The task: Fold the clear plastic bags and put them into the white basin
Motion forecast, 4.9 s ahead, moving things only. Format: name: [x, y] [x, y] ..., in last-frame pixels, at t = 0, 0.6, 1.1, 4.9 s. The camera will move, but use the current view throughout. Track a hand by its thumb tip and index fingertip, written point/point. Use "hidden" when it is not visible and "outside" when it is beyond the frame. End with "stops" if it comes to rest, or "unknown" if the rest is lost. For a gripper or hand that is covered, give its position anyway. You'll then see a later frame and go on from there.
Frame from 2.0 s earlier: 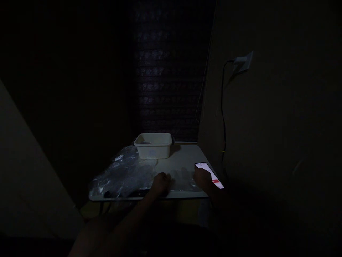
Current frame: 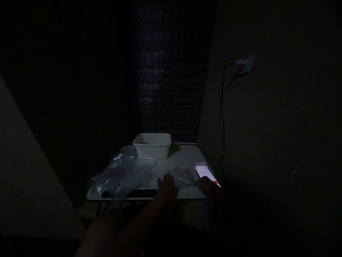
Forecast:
right hand: [195, 185]/[199, 187] [194, 180]/[196, 181] unknown

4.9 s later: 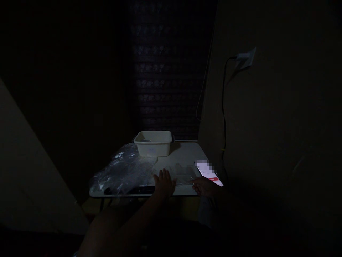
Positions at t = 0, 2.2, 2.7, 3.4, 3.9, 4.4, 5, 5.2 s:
left hand: [175, 180]/[168, 172] [175, 180]/[167, 172] [175, 180]/[167, 172] [180, 180]/[176, 170] [180, 179]/[176, 171] [178, 176]/[171, 168] stops
right hand: [191, 183]/[192, 184] [191, 182]/[191, 184] [195, 184]/[197, 186] [194, 176]/[194, 178] [179, 176]/[177, 169] [182, 173]/[182, 166] stops

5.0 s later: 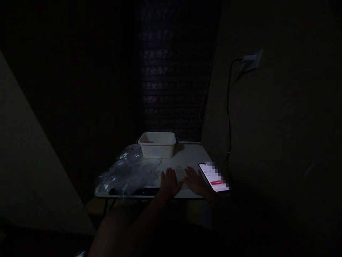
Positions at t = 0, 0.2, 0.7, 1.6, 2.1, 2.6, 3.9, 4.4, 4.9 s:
clear plastic bag: [182, 176] [182, 176] [181, 177] [182, 176] [182, 176] [179, 166] [180, 171] stops
left hand: [183, 181]/[174, 171] [183, 180]/[173, 170] [181, 179]/[178, 171] [184, 185]/[183, 185] [185, 186]/[184, 187] [166, 160]/[170, 161] [170, 168]/[174, 166] [169, 167]/[171, 165] [170, 172]/[169, 164]
right hand: [184, 179]/[184, 171] [186, 178]/[187, 170] [182, 179]/[180, 172] [188, 165]/[187, 159] [191, 164]/[189, 160] [193, 158]/[181, 164] unknown

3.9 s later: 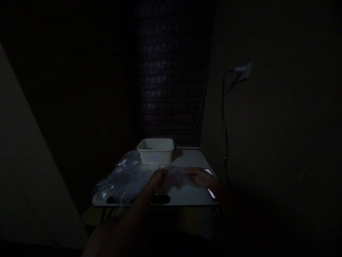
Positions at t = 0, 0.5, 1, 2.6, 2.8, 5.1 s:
clear plastic bag: [178, 177] [178, 176] [180, 178] [181, 186] [181, 183] [179, 180]
left hand: [169, 174]/[173, 172] [168, 174]/[169, 172] [169, 179]/[168, 170] [183, 196]/[176, 184] [181, 193]/[173, 184] [174, 178]/[175, 181]

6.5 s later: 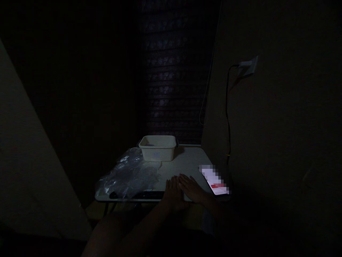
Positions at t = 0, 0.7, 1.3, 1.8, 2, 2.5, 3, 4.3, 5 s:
left hand: [192, 205]/[182, 180] [186, 197]/[180, 181] [186, 200]/[182, 182] [186, 200]/[183, 183] [186, 200]/[183, 183] [186, 201]/[183, 183] [185, 196]/[182, 182] [182, 189]/[184, 190] [186, 199]/[181, 176]

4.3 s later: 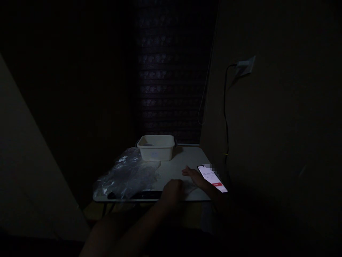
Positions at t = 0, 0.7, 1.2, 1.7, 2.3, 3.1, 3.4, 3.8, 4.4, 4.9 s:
clear plastic bag: [187, 186] [183, 187] stops
left hand: [180, 189]/[182, 190] [184, 199]/[179, 176] [184, 200]/[179, 183] [181, 193]/[180, 181] [184, 202]/[179, 181] [181, 200]/[176, 181] [179, 199]/[175, 182] [177, 194]/[173, 180] [184, 200]/[180, 181] [184, 199]/[179, 181]

